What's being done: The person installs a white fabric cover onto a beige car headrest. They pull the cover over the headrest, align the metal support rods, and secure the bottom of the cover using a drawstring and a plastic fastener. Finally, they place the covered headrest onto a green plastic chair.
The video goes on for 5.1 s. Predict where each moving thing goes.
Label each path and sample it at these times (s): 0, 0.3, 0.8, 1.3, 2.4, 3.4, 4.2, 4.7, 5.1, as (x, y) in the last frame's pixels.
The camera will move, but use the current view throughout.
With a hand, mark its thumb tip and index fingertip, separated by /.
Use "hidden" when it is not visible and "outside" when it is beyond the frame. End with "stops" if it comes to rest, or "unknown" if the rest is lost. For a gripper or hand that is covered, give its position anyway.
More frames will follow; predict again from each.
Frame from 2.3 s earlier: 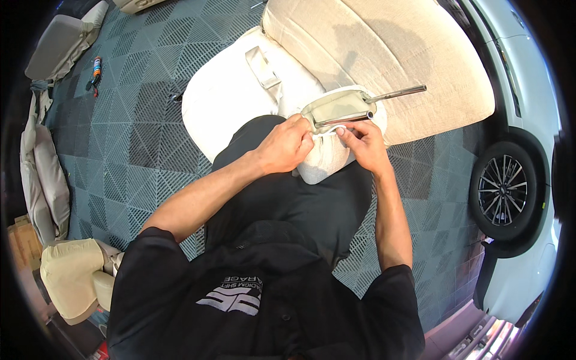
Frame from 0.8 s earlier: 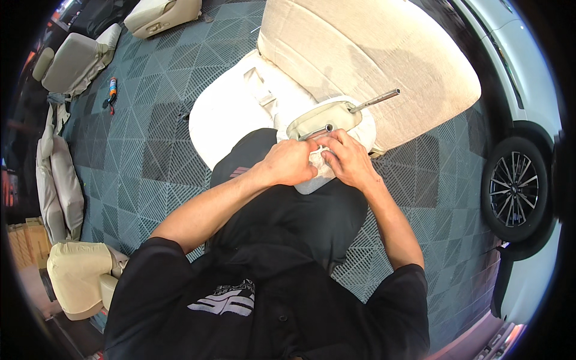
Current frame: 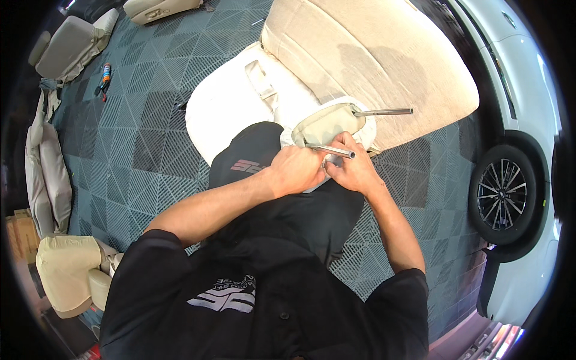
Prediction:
car headrest with white fabric cover: (329, 133) (325, 138) (317, 133) (329, 133) stops
left hand: (317, 171)/(317, 159) (272, 158)/(284, 152) (252, 111)/(255, 100) (303, 145)/(308, 140) (289, 177)/(294, 159) (284, 174)/(299, 164) (287, 173)/(296, 164) (284, 165)/(294, 148) (285, 175)/(292, 160)
right hand: (330, 164)/(329, 151) (335, 160)/(336, 144) (317, 155)/(318, 146) (314, 151)/(320, 145) (304, 176)/(308, 159) (297, 173)/(310, 168) (296, 176)/(308, 169) (297, 179)/(311, 164) (296, 178)/(314, 161)

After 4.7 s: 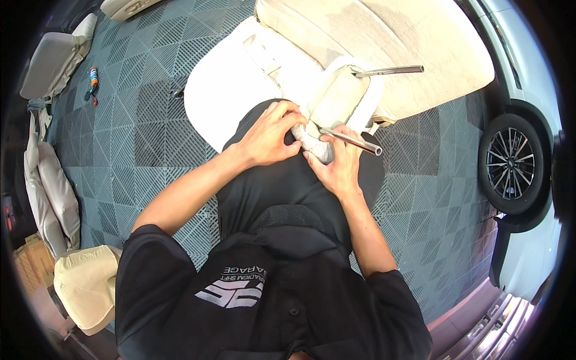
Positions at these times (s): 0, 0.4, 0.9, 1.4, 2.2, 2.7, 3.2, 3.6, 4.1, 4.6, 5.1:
car headrest with white fabric cover: (338, 107) (340, 103) (342, 102) (334, 99) (332, 103) (371, 83) hidden hidden hidden hidden hidden
left hand: (296, 143)/(305, 123) (298, 153)/(303, 137) (305, 153)/(307, 137) (328, 147)/(325, 131) (322, 155)/(319, 135) (238, 107)/(297, 108) unknown
right hand: (311, 155)/(324, 138) (310, 155)/(327, 135) (320, 151)/(331, 129) (332, 109)/(328, 118) (357, 95)/(338, 116) unknown

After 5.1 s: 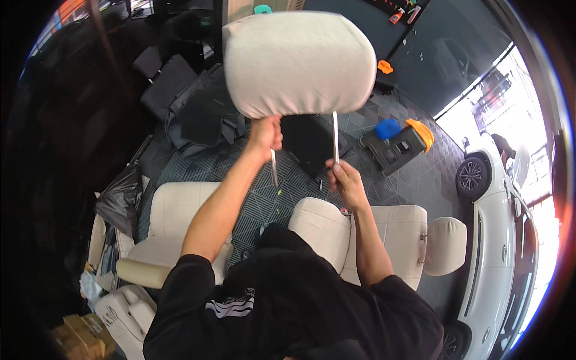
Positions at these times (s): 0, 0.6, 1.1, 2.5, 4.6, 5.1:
car headrest with white fabric cover: (299, 65) outside outside outside (254, 8) (259, 3)
left hand: (278, 114)/(270, 125) (254, 13)/(252, 19) outside (228, 0)/(233, 2) (256, 2)/outside (254, 6)/(246, 2)
right hand: (336, 167)/(327, 167) outside outside outside (250, 22)/(254, 19) (253, 25)/(251, 27)

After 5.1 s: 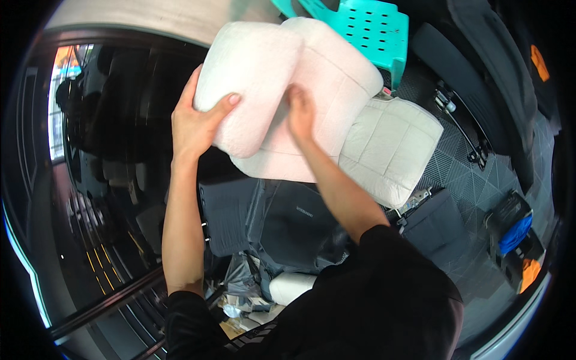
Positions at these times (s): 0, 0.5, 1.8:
left hand: (243, 92)/(207, 66) (213, 73)/(190, 53) (278, 172)/(246, 153)
right hand: (292, 84)/(291, 77) (283, 87)/(260, 88) (394, 164)/(398, 165)

